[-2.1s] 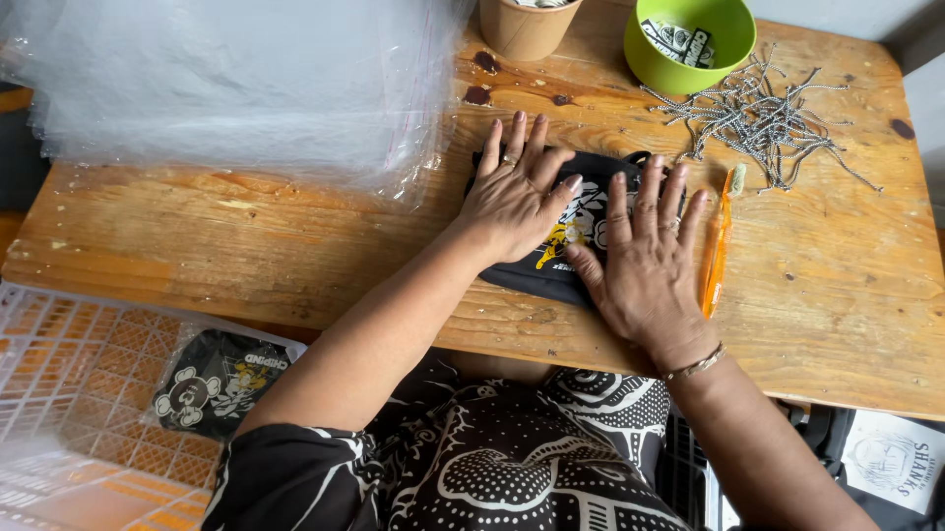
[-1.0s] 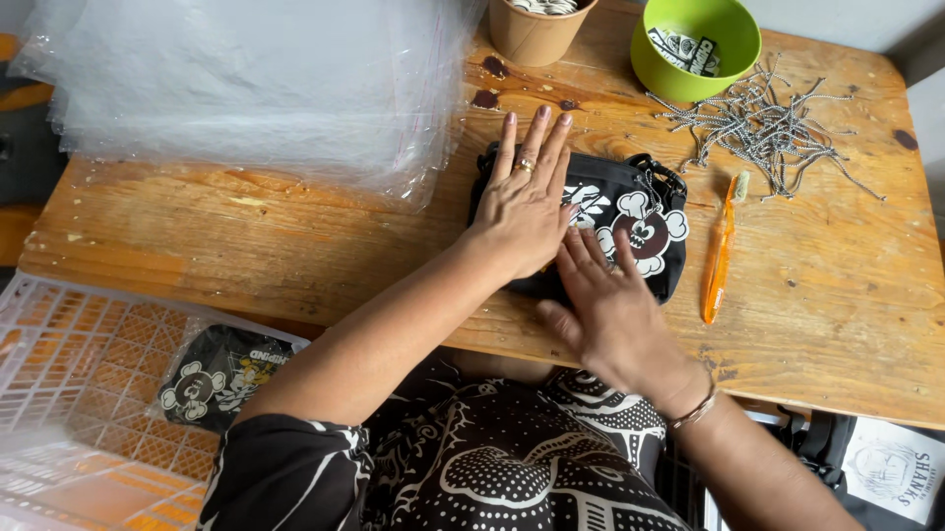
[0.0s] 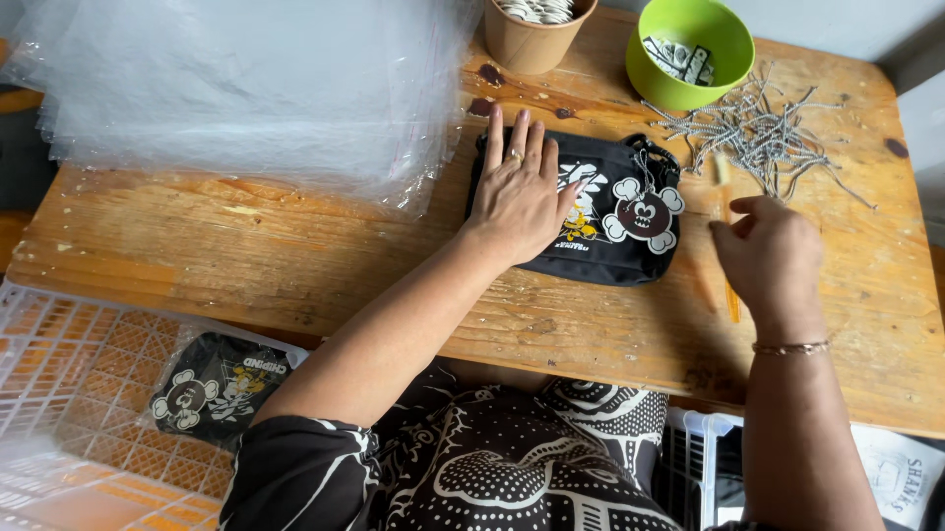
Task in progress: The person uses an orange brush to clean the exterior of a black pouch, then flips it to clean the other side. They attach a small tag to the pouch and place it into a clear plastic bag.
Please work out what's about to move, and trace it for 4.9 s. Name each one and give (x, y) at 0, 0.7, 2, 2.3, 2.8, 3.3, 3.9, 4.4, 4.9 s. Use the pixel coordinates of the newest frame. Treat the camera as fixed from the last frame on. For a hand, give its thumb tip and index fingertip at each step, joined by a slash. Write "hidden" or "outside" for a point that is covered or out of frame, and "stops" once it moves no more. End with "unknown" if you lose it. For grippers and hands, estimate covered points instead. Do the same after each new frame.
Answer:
black pouch with cartoon print: (576, 207) (573, 203) (574, 203) (574, 202) (567, 194) (573, 189) (570, 193) (570, 191) (564, 187)
orange toothbrush: (727, 229) (605, 151) (641, 254) (637, 268) (668, 263) (646, 175) (608, 95) (583, 138) (564, 192)
left hand: (587, 183)/(550, 140) (595, 182)/(548, 98) (585, 203)/(586, 151) (584, 201)/(581, 148) (619, 214)/(620, 168) (592, 183)/(565, 127) (595, 218)/(553, 161) (600, 220)/(552, 153) (539, 128)/(503, 108)
right hand: (718, 226)/(734, 210) (616, 166)/(609, 160) (663, 262)/(655, 256) (653, 277)/(648, 270) (684, 276)/(672, 263) (665, 184)/(654, 169) (616, 105)/(608, 88) (607, 144)/(596, 135) (577, 201)/(571, 205)

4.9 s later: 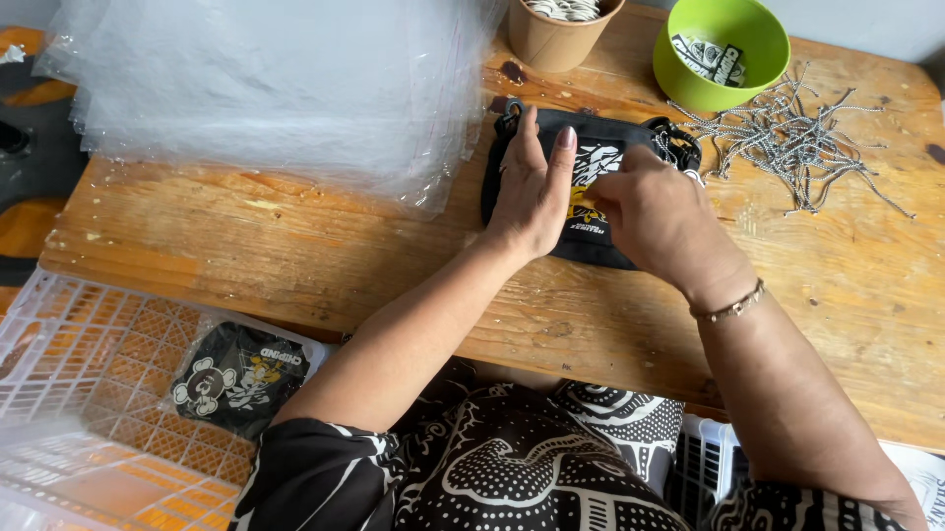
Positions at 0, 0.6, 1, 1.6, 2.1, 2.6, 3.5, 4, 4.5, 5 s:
orange toothbrush: (589, 195) (673, 256) (792, 198) (712, 180) (760, 173) (583, 150) (633, 229) (617, 231) (681, 246) (714, 252)
left hand: (565, 129)/(528, 107) (610, 204)/(564, 149) (610, 177)/(599, 147) (675, 246)/(675, 185) (672, 251)/(679, 191) (663, 223)/(631, 180) (595, 121)/(597, 167) (596, 115)/(598, 165) (609, 111)/(600, 152) (616, 140)/(603, 120)
right hand: (600, 203)/(594, 207) (695, 266)/(686, 253) (805, 217)/(804, 199) (722, 189)/(718, 186) (791, 183)/(771, 172) (618, 151)/(596, 142) (660, 232)/(635, 228) (650, 235)/(621, 229) (717, 253)/(692, 238) (751, 257)/(729, 246)

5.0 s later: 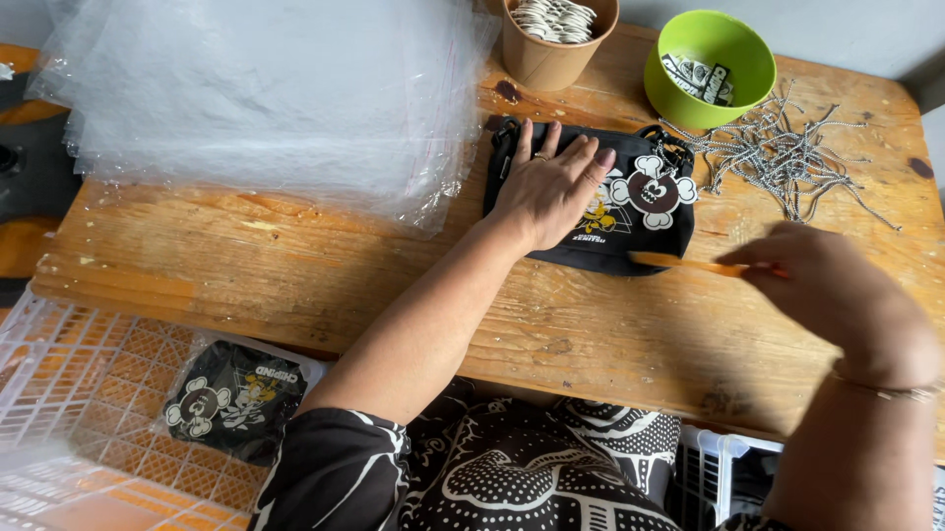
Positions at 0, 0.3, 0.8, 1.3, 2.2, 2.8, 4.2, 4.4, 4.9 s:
orange toothbrush: (707, 267) (733, 188) (673, 157) (651, 256) (691, 173) (601, 155) (681, 174) (574, 176) (559, 150)
left hand: (609, 160)/(596, 139) (629, 196)/(605, 149) (606, 200)/(565, 151) (597, 159)/(583, 134) (608, 189)/(571, 148) (597, 187)/(548, 119) (625, 196)/(601, 146) (623, 205)/(606, 161) (615, 205)/(597, 163)
right hand: (743, 271)/(721, 261) (770, 217)/(744, 176) (707, 164)/(674, 159) (678, 265)/(653, 257) (728, 188)/(715, 166) (631, 162)/(605, 151) (717, 188)/(699, 166) (614, 180)/(588, 165) (598, 149)/(573, 142)

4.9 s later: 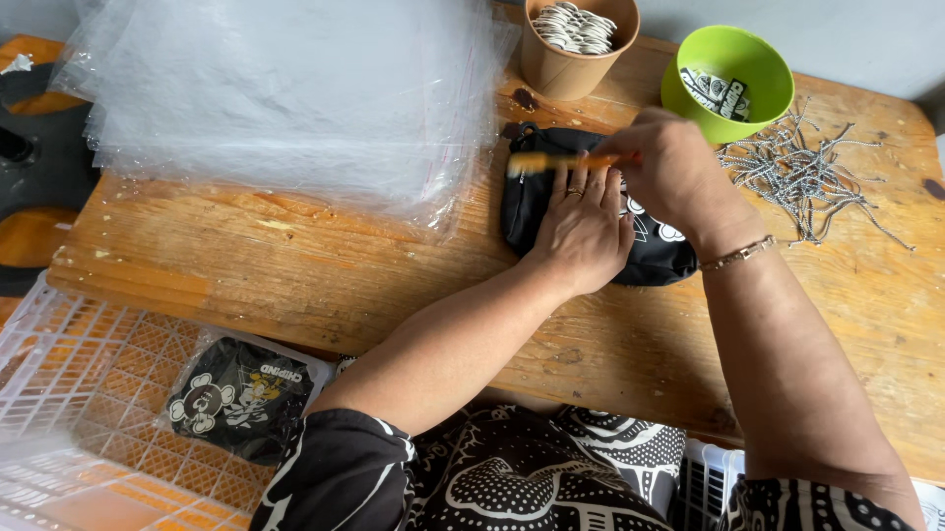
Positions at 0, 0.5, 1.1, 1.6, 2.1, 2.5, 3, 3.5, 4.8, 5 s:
orange toothbrush: (577, 161) (583, 149) (669, 176) (662, 161) (666, 180) (688, 184) (684, 255) (679, 259) (694, 161) (666, 156)
left hand: (631, 218)/(614, 175) (632, 212)/(613, 167) (623, 216)/(577, 139) (619, 221)/(573, 123) (620, 219)/(585, 144) (623, 223)/(598, 139) (642, 200)/(613, 156) (628, 216)/(618, 165) (611, 203)/(577, 161) (629, 214)/(576, 166)
right hand: (617, 162)/(592, 154) (634, 152)/(601, 142) (717, 186)/(679, 169) (688, 177)/(669, 159) (690, 196)/(675, 184) (735, 198)/(708, 181) (723, 256)/(707, 249) (714, 261)/(693, 251) (745, 166)/(710, 154) (714, 163)/(675, 149)

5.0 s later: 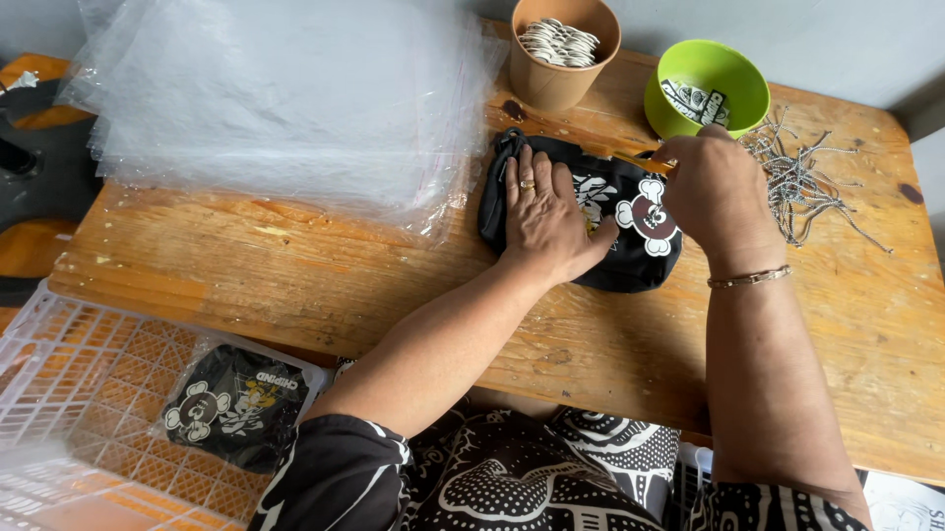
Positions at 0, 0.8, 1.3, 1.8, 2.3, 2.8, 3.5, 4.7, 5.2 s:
black pouch with cartoon print: (582, 211) (582, 209) (583, 208) (583, 210) (584, 208) (584, 208) (592, 210) (608, 221) (609, 225)
orange toothbrush: (647, 164) (611, 168) (604, 177) (640, 203) (652, 258) (652, 284) (701, 168) (669, 292) (738, 225)
left hand: (614, 220)/(562, 175) (610, 194)/(559, 142) (583, 160)/(543, 139) (580, 157)/(539, 137) (583, 159)/(550, 141) (604, 179)/(564, 155) (565, 165)/(531, 127) (543, 269)/(567, 260) (637, 237)/(583, 157)
right hand: (692, 170)/(655, 157) (633, 176)/(617, 166) (634, 184)/(612, 174) (682, 206)/(657, 200) (692, 268)/(663, 250) (688, 299)/(660, 282) (682, 194)/(713, 219) (698, 292)/(697, 273) (760, 241)/(755, 237)

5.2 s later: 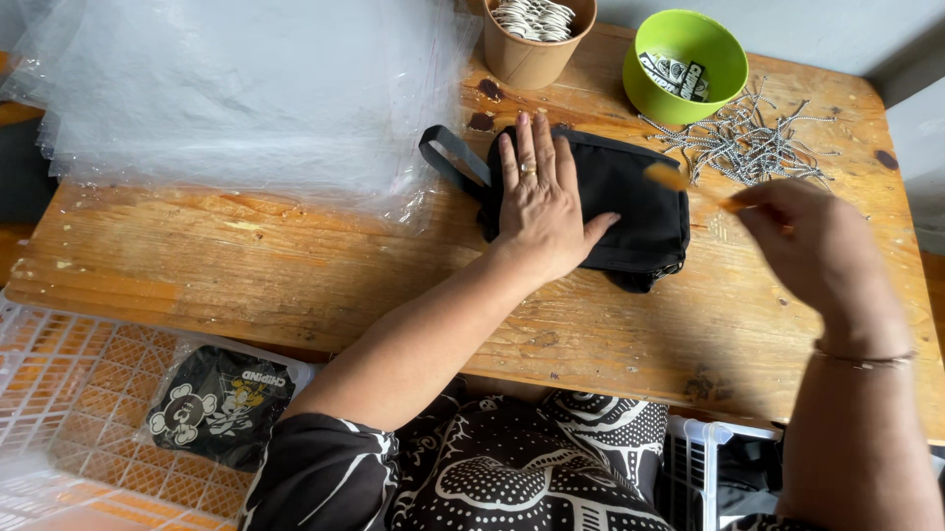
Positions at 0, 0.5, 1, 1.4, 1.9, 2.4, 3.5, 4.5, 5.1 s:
orange toothbrush: (716, 198) (667, 174) (702, 166) (656, 169) (617, 153) (626, 176) (619, 201) (605, 174) (706, 200)
left hand: (617, 213)/(560, 133) (620, 234)/(545, 154) (615, 239)/(541, 172) (613, 240)/(541, 171) (613, 240)/(538, 170) (614, 242)/(533, 174) (617, 246)/(543, 158) (620, 254)/(564, 131) (617, 250)/(537, 153)
right hand: (738, 213)/(733, 208) (686, 182)/(689, 173) (722, 178)/(729, 168) (678, 174)/(682, 166) (637, 158)/(637, 155) (653, 185)/(643, 178) (645, 207)/(632, 206) (639, 182)/(619, 173) (720, 208)/(727, 204)

